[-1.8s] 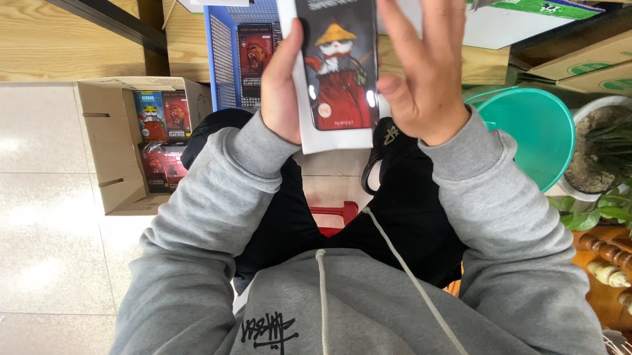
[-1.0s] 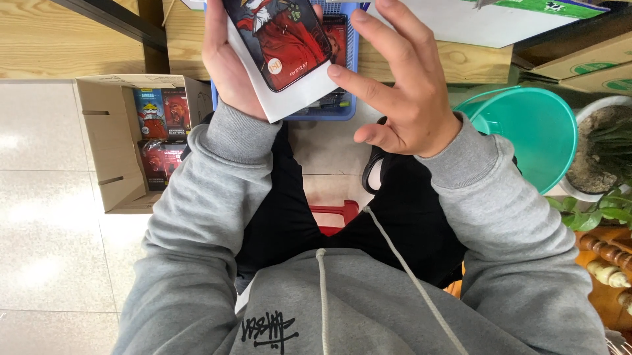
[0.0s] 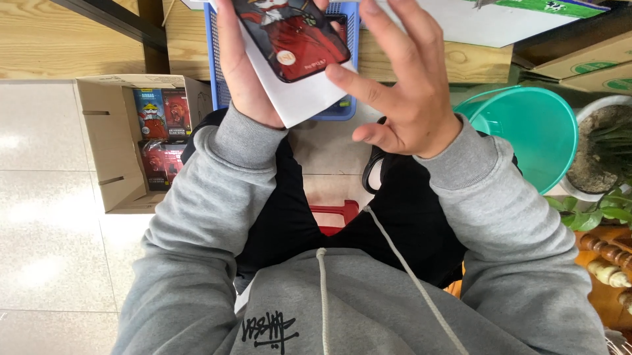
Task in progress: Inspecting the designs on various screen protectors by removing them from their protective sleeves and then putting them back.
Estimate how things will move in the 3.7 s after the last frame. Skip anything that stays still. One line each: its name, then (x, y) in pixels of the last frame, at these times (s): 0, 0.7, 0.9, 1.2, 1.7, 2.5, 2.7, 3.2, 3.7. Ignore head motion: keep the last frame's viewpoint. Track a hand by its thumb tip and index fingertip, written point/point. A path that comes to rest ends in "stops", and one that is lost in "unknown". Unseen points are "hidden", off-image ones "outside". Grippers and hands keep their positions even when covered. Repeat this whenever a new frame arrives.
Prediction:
screen protector with straw-hat cat design (first): (284, 27) (280, 25) (300, 28) (325, 42) (365, 51) (425, 56) (439, 59) (437, 58) (431, 61)
white protective sleeve (first): (292, 84) (291, 79) (299, 80) (310, 65) (342, 70) (337, 58) (336, 52) (337, 49) (342, 52)
left hand: outside (222, 1)/outside outside (294, 10)/outside (375, 99)/(345, 4) (370, 83)/outside (357, 62)/outside (347, 48)/(357, 8) (334, 39)/(323, 73)
right hand: (364, 144)/(325, 73) (371, 141)/(334, 62) (365, 150)/(324, 76) (363, 160)/(319, 88) (396, 114)/(353, 48) outside/(398, 1) outside (519, 19)/(409, 1) (508, 8)/outside

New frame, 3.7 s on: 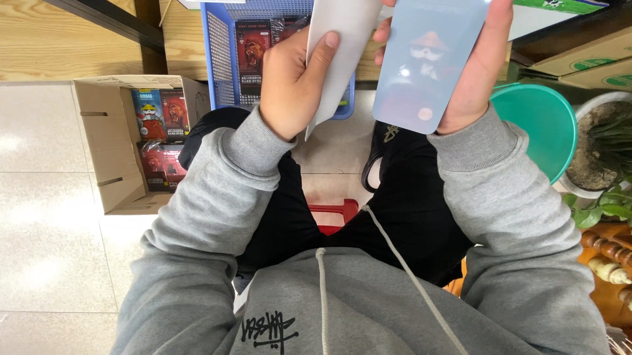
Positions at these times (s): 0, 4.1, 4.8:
screen protector with straw-hat cat design (first): (427, 57) (415, 21) (357, 46)
white protective sleeve (first): (338, 49) (341, 46) (340, 88)
left hand: (329, 36)/(319, 70) (330, 50)/(340, 41) (358, 58)/(359, 55)
right hand: (504, 1)/outside (484, 3)/outside (370, 49)/(367, 20)

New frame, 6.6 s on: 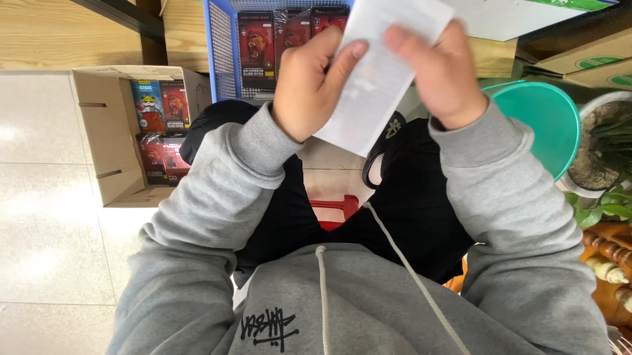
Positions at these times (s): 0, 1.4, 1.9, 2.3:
white protective sleeve (first): (380, 71) (376, 68) (381, 77) (361, 34)
left hand: (356, 44)/(335, 68) (370, 59)/(343, 75) (384, 91)/(378, 65) (356, 44)/(358, 26)
right hand: (380, 44)/(376, 34) (421, 1)/(438, 45) outside/(430, 21) (371, 42)/(378, 64)

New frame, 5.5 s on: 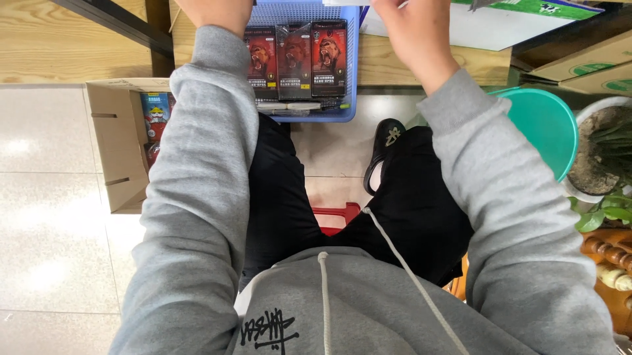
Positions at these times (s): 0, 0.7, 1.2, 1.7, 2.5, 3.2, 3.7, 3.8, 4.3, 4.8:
screen protector with straw-hat cat design (second): hidden hidden hidden hidden hidden (415, 18) (477, 10) (467, 15) (380, 77) (364, 74)
white protective sleeve (second): hidden outside (348, 11) (349, 37) (344, 35) (390, 105) (391, 129) (388, 121) (369, 125) (364, 89)

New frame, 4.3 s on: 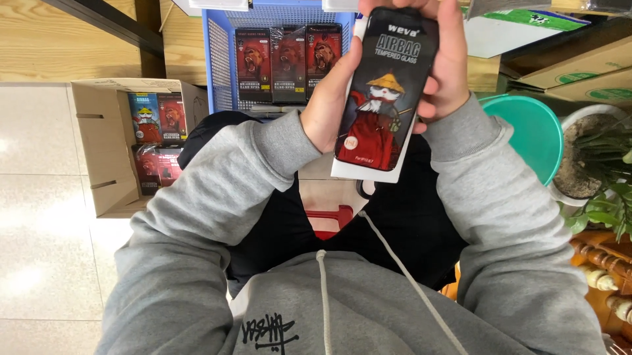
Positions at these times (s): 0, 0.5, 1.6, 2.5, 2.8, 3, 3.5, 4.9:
screen protector with straw-hat cat design (second): (384, 91) (368, 88) hidden (347, 74) (351, 77) (350, 74) (320, 48) (320, 48)
white protective sleeve (second): (373, 138) (369, 103) hidden (335, 108) (339, 107) (338, 106) (314, 96) (311, 134)
left hand: (360, 42)/(417, 62) (330, 30)/(409, 54) unknown
right hand: (454, 1)/outside (440, 16)/(389, 6) (336, 160)/(293, 101) (379, 87)/(344, 28) (395, 63)/outside (388, 69)/outside (324, 174)/(283, 125) (326, 153)/(294, 89)

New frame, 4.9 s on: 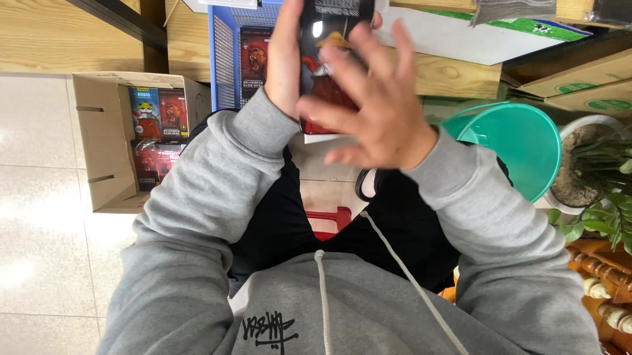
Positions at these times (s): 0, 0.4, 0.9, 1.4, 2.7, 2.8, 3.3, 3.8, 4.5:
screen protector with straw-hat cat design (second): (331, 51) (334, 61) (354, 88) (361, 90) (352, 69) (354, 69) (357, 69) (327, 49) (286, 34)
white protective sleeve (second): (318, 136) (314, 140) (342, 100) (347, 100) (342, 90) (342, 91) (343, 91) (325, 86) (290, 61)
left hand: outside (316, 11)/(379, 18) (344, 30)/(376, 26) (356, 33)/(389, 15) (312, 16)/(386, 18) (312, 13)/(387, 17) (320, 7)/(387, 25) outside outside
right hand: (333, 155)/(304, 91) (329, 155)/(291, 102) (370, 104)/(347, 32) (383, 92)/(377, 16) (396, 67)/outside (397, 67)/outside (397, 73)/outside (380, 97)/(369, 11) (371, 149)/(339, 76)

